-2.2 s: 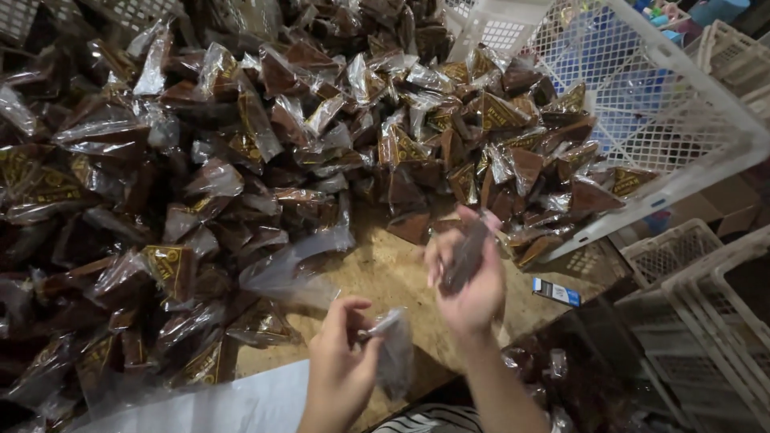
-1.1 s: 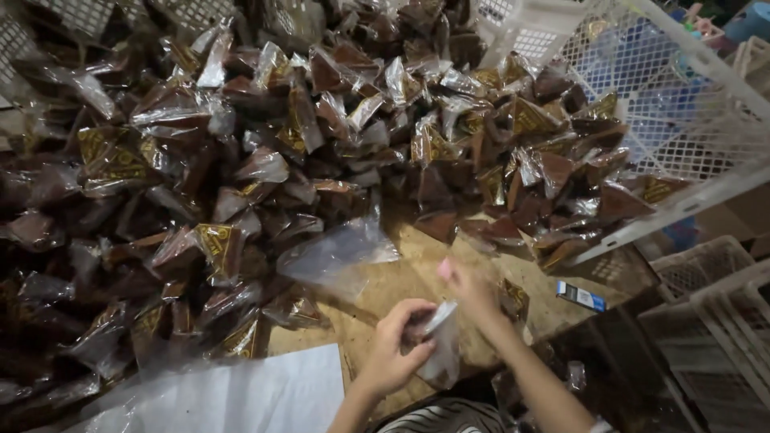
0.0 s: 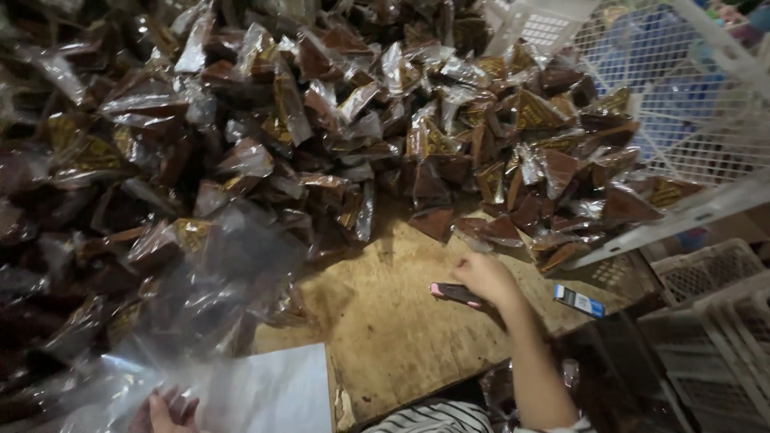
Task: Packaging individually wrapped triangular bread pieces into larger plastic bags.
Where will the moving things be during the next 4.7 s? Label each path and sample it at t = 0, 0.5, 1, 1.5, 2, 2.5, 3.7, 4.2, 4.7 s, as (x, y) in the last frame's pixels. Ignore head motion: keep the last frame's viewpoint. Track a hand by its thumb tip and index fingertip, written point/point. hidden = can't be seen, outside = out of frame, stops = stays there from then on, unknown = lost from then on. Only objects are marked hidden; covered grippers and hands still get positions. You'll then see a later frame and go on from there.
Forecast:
clear plastic packing bag: hidden hidden (274, 379) (304, 322) (309, 304) (303, 320) (328, 310) (328, 292) (320, 293)
wrapped triangular bread piece: (282, 306) (282, 306) (267, 301) (366, 263) hidden hidden hidden hidden hidden
wrapped triangular bread piece: (431, 137) (431, 137) (431, 137) (431, 137) (431, 137) (431, 137) (431, 137) (431, 137) (441, 191)
wrapped triangular bread piece: (430, 180) (430, 180) (430, 180) (430, 180) (424, 176) (393, 293) (382, 314) hidden hidden
right hand: (453, 271)/(460, 272) (473, 265)/(485, 247) (298, 319)/(281, 311) (381, 277)/(372, 242) (415, 189)/(432, 177) (398, 315)/(382, 285) (398, 323)/(395, 304) (417, 246)/(417, 227) (441, 246)/(417, 227)

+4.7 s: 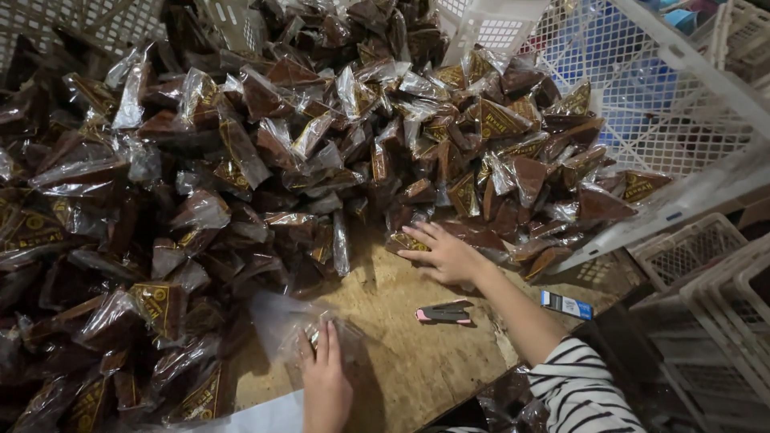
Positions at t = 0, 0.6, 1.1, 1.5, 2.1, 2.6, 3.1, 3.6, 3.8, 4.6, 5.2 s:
clear plastic packing bag: (308, 334) (298, 336) (302, 333) (311, 337) (309, 348) (319, 337) (312, 342) (324, 349) (324, 349) (309, 348) (396, 326)
wrapped triangular bread piece: (408, 241) (388, 244) (375, 313) (369, 384) (364, 389) (357, 352) hidden hidden hidden hidden hidden
wrapped triangular bread piece: hidden hidden hidden (344, 247) (344, 247) (344, 247) (338, 229) (401, 248) (411, 285) (394, 383) (436, 353)
wrapped triangular bread piece: hidden hidden hidden hidden hidden hidden hidden (332, 242) (348, 241) (338, 341) hidden
left hand: (330, 379)/(330, 325) (315, 382)/(304, 337) (324, 363)/(311, 335) (338, 376)/(350, 337) (348, 401)/(356, 342) (327, 334)/(301, 321) (328, 311)/(309, 290) (331, 256)/(339, 243) (338, 262)/(334, 244) (351, 357)/(350, 328) (421, 377)/(431, 348)
right hand: (426, 270)/(399, 254) (388, 264)/(381, 249) (405, 325)/(375, 293) (371, 392)/(368, 361) (366, 364)/(363, 353) (341, 362)/(346, 351) (343, 249)/(322, 237) (412, 262)/(407, 247) (415, 285)/(405, 276) (417, 392)/(378, 376) (443, 360)/(438, 337)

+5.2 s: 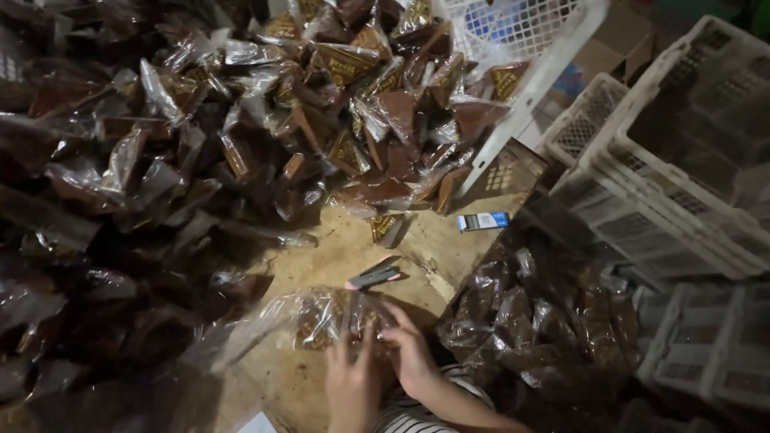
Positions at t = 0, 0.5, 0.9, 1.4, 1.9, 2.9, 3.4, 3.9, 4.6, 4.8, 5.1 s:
pink and black stapler: (374, 275) (381, 273) (455, 231) (448, 245) stops
clear plastic packing bag: (325, 320) (287, 310) (280, 307) (279, 302) (287, 301) (300, 313) (286, 321) (305, 321) (287, 296) (295, 291) (331, 292)
wrapped triangular bread piece: (367, 192) (367, 192) (381, 196) (358, 236) stops
wrapped triangular bread piece: (387, 229) (387, 229) (387, 229) (392, 234) (398, 241) (366, 352) (339, 326) hidden hidden hidden hidden
left hand: (371, 354)/(367, 325) (358, 333)/(331, 310) (324, 351)/(319, 320) (344, 344)/(316, 308) (345, 351)/(325, 319) (347, 356)/(343, 314) (346, 344)/(345, 322) (401, 394)/(404, 380) (341, 303)/(331, 271) (338, 307)/(330, 277) (322, 164)/(325, 136)
right hand: (383, 332)/(376, 310) (361, 279)/(346, 268) (401, 233)/(375, 211) (397, 200)/(392, 192) (386, 251)/(370, 225) (357, 361)/(377, 338) (350, 330)/(332, 324) (379, 346)/(363, 333) (352, 323)/(344, 329) (387, 238)/(367, 220) (355, 157)/(370, 151)

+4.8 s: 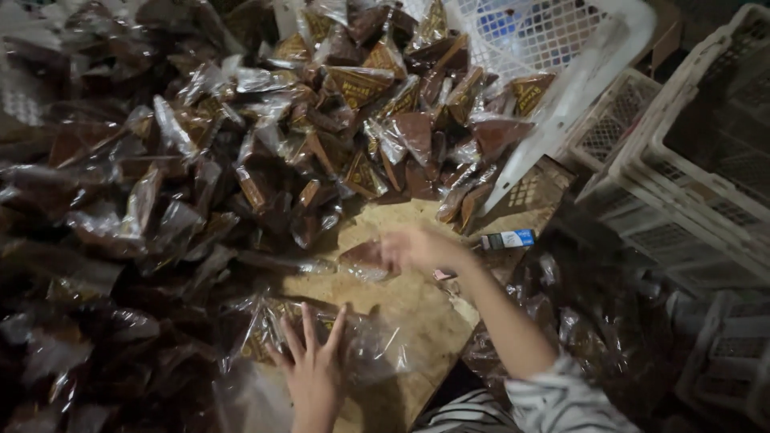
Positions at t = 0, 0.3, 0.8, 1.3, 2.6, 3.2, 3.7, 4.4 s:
clear plastic packing bag: (307, 337) (344, 335) (344, 335) (321, 344) (330, 353) (364, 391) (339, 417) (382, 363)
wrapped triangular bread piece: (363, 177) (359, 172) (396, 197) (436, 312) hidden hidden hidden hidden
wrapped triangular bread piece: (326, 153) (318, 152) (340, 185) (389, 345) hidden hidden hidden hidden
left hand: (353, 342)/(342, 312) (325, 191)/(326, 162) (356, 197)/(332, 182) (432, 362)/(427, 347) (398, 385)/(390, 369) outside/(389, 427) (384, 403)/(345, 354) (366, 390)/(365, 393)
right hand: (398, 269)/(376, 249) (359, 182)/(374, 171) (395, 196)/(399, 175) (441, 338)/(415, 313) (402, 386)/(405, 374) (372, 386)/(366, 387) outside outside

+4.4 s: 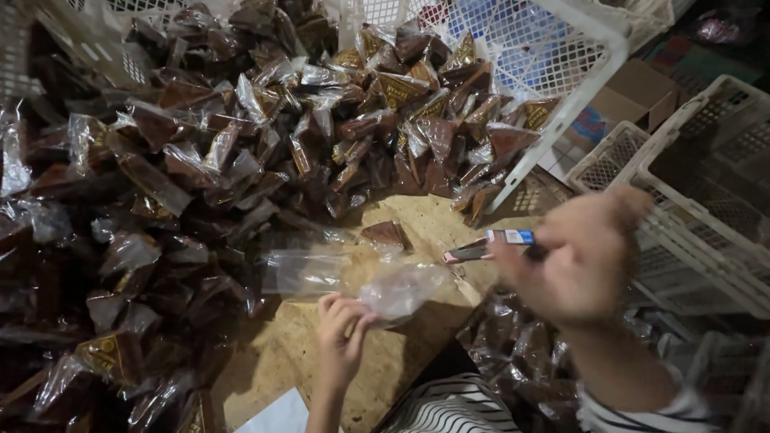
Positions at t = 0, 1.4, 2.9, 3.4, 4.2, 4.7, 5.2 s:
pink and black stapler: (467, 253) (467, 253) (467, 253) (467, 253) (459, 252) (418, 306) (394, 269)
clear plastic packing bag: (395, 295) (399, 291) (377, 330) (369, 332) (381, 334) (397, 338) (396, 342)
left hand: (379, 314)/(377, 319) (387, 292)/(388, 274) (368, 332)/(374, 303) (338, 312)/(328, 291) (364, 321)/(360, 331) (379, 324)/(381, 330) (385, 333)/(376, 330)
right hand: (461, 272)/(489, 268) (407, 308)/(386, 256) (371, 313)/(371, 308) (366, 318)/(356, 296) (437, 265)/(441, 242) (416, 291)/(415, 295) (375, 278)/(381, 290)

